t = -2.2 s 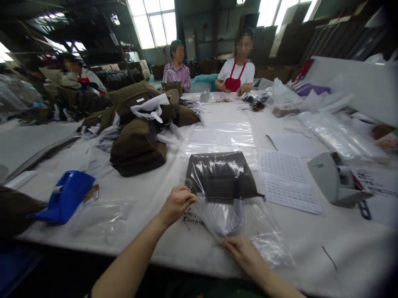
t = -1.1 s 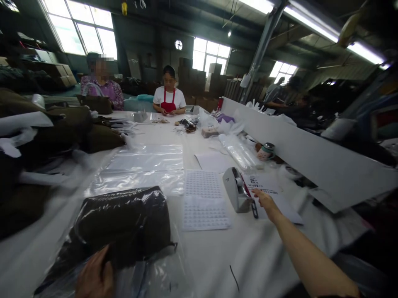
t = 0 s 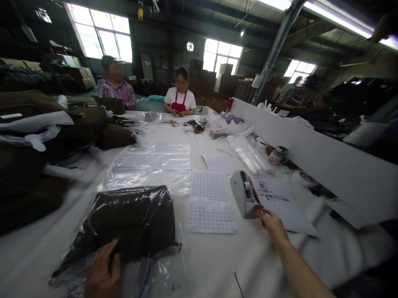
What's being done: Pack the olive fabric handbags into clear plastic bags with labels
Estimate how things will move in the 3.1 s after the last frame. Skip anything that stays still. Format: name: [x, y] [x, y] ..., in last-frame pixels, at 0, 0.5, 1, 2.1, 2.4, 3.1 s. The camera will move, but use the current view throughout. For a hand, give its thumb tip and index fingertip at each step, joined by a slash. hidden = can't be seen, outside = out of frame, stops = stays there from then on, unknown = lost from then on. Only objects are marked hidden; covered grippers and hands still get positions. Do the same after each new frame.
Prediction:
olive handbag in clear plastic bag: [127, 228] [131, 235] [125, 241] [122, 253] [110, 283] [92, 295]
left hand: [117, 260]/[117, 244] [114, 263]/[101, 249] [112, 270]/[88, 258] outside outside outside
right hand: [260, 213]/[265, 213] [163, 231]/[167, 218] [120, 231]/[113, 213] [172, 269]/[174, 261] outside/[150, 291] outside

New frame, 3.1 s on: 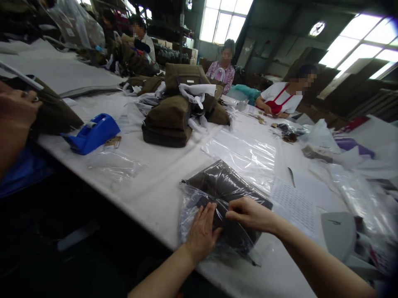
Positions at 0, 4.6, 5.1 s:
olive handbag with white-wrapped handles: [188, 82] [227, 193] [220, 237]
left hand: [219, 228]/[216, 206] [281, 129]/[278, 128] [316, 229]/[312, 235]
right hand: [225, 214]/[234, 222] [316, 249]/[310, 244] [285, 201]/[283, 203]

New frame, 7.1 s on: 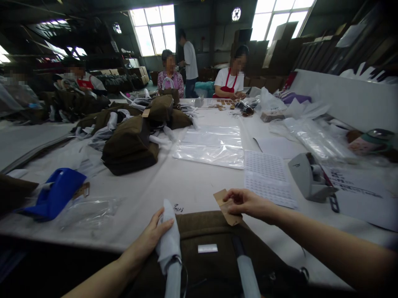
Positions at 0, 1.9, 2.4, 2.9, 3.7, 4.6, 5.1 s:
olive handbag with white-wrapped handles: [211, 252] [209, 207] [210, 205] [211, 204] [215, 207] [210, 206] [209, 205]
right hand: [228, 213]/[225, 204] [236, 214]/[243, 189] unknown

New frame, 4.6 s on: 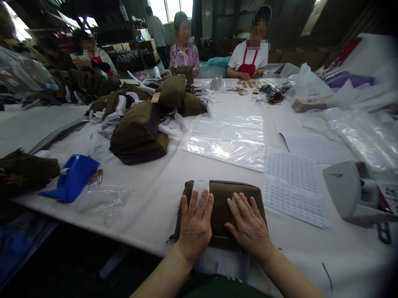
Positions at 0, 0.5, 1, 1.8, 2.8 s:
olive handbag with white-wrapped handles: [221, 214] [219, 208] [217, 207] [224, 188] [224, 188]
clear plastic bag: [227, 141] [227, 141] [227, 141] [225, 136] [222, 150]
left hand: [208, 213]/[212, 195] [217, 202]/[212, 183] [193, 199]/[197, 180] [209, 146]/[206, 147] [198, 160]/[198, 165]
right hand: [225, 222]/[228, 201] [218, 212]/[222, 190] [228, 217]/[230, 192] [242, 159]/[247, 159] [255, 181]/[250, 181]

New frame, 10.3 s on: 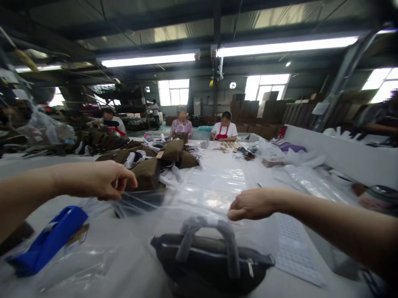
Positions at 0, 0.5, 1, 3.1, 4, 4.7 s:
olive handbag with white-wrapped handles: [211, 263] [212, 270] [221, 257] [212, 234] stops
clear plastic bag: [202, 240] [210, 255] [215, 244] [212, 248] stops
left hand: [118, 190]/[135, 190] [86, 211]/[121, 187] [144, 208]/[141, 202] [157, 285]/[171, 268] [264, 227]/[260, 228] [268, 233]/[259, 225]
right hand: [232, 219]/[237, 219] [307, 239]/[289, 200] unknown

